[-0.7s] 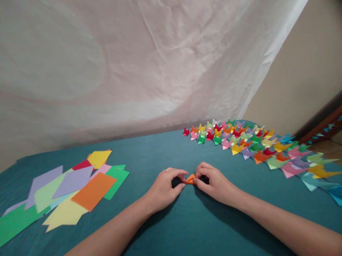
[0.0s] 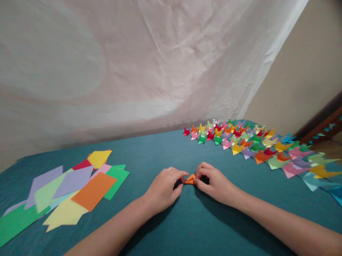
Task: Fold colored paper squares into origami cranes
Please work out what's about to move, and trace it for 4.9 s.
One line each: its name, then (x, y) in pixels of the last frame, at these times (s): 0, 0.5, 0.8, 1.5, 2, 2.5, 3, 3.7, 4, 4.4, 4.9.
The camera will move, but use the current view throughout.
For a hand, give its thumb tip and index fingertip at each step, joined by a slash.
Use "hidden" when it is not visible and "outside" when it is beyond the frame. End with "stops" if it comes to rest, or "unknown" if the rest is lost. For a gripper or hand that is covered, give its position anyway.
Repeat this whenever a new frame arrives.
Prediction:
left hand: (181, 186)/(190, 178) (188, 189)/(193, 183) (199, 208)/(195, 182) (198, 210)/(194, 182) (197, 207)/(194, 184) (196, 208)/(195, 184) (195, 206)/(194, 183) (194, 205)/(193, 184) (193, 203)/(194, 184) (182, 184)/(190, 184) (184, 186)/(190, 183)
right hand: (198, 180)/(199, 184) (197, 180)/(198, 184) (197, 179)/(198, 183) (197, 178)/(198, 183) (196, 179)/(198, 182) (197, 178)/(198, 182) (197, 179)/(198, 182) (199, 186)/(194, 184) (202, 191)/(193, 182) stops

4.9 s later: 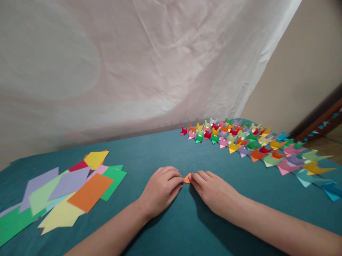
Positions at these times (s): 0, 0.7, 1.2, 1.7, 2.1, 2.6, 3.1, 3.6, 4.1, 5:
left hand: (181, 185)/(186, 182) (180, 183)/(183, 183) (178, 183)/(183, 181) (184, 186)/(189, 183) (184, 187)/(187, 183) (181, 182)/(183, 182) (186, 192)/(192, 182) (185, 191)/(191, 183) (185, 191)/(191, 184) (185, 198)/(187, 194)

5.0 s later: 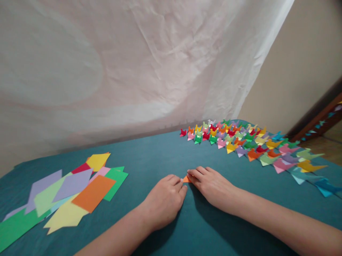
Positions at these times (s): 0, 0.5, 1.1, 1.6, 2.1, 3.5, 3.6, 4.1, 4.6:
partly folded orange origami crane: (187, 179) (188, 179) (189, 178) (180, 173) (180, 179) (182, 184) (181, 185) (179, 180) (185, 183)
left hand: (184, 196)/(186, 193) (178, 189)/(185, 190) (183, 185)/(188, 179) (182, 178)/(182, 182) (180, 180)/(181, 184) (182, 181)/(178, 180) (182, 182)/(177, 176) (177, 179)/(176, 169) (182, 189)/(183, 185)
right hand: (195, 185)/(192, 182) (195, 179)/(190, 180) (190, 181)/(189, 175) (185, 169)/(181, 169) (183, 177)/(185, 185) (182, 181)/(185, 188) (183, 181)/(185, 188) (182, 180)/(183, 184) (189, 182)/(186, 181)

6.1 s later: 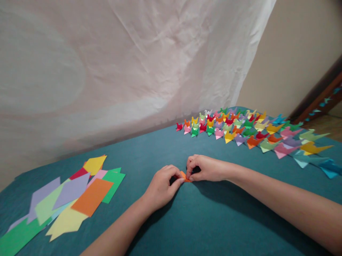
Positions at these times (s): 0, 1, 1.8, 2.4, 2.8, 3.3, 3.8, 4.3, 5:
left hand: (183, 179)/(184, 182) (183, 178)/(183, 181) (182, 178)/(183, 181) (182, 178)/(185, 175) (182, 178)/(185, 176) (182, 178)/(184, 175) (182, 180)/(185, 178) (177, 189)/(184, 178) (176, 191)/(183, 181)
right hand: (191, 180)/(188, 181) (192, 178)/(191, 181) (190, 178)/(191, 179) (189, 178)/(191, 178) (190, 178)/(190, 178) (194, 187)/(189, 185) (194, 188)/(190, 185) (192, 186)/(189, 183) (193, 185)/(191, 185)

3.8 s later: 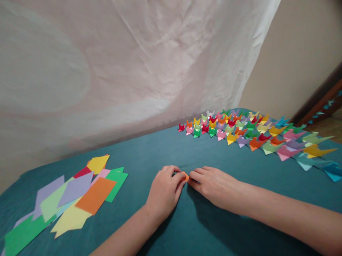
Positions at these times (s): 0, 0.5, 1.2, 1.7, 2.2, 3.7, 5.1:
left hand: (185, 181)/(188, 179) (179, 190)/(187, 179) (178, 191)/(185, 182) (179, 188)/(184, 182) (178, 190)/(184, 183) (183, 194)/(187, 191) (181, 180)/(181, 175)
right hand: (197, 189)/(192, 186) (194, 186)/(191, 184) (195, 186)/(193, 186) (194, 186)/(194, 186) (196, 186)/(196, 187) (204, 170)/(190, 178) (189, 179)/(182, 178)

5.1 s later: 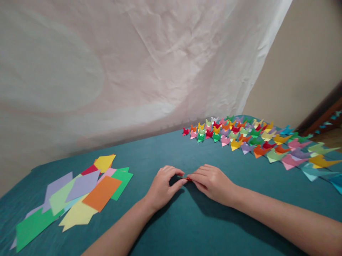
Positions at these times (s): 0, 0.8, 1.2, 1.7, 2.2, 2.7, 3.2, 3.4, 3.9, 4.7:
partly folded orange origami crane: (188, 178) (188, 182) (188, 184) stops
left hand: (186, 182)/(186, 177) (186, 179)/(186, 176) (186, 179)/(186, 171) (187, 181)/(187, 171) (187, 188)/(189, 187) (181, 205)/(192, 195) (178, 207)/(191, 195) stops
right hand: (194, 182)/(187, 180) (192, 181)/(191, 176) (192, 181)/(191, 181) (192, 182)/(191, 182) stops

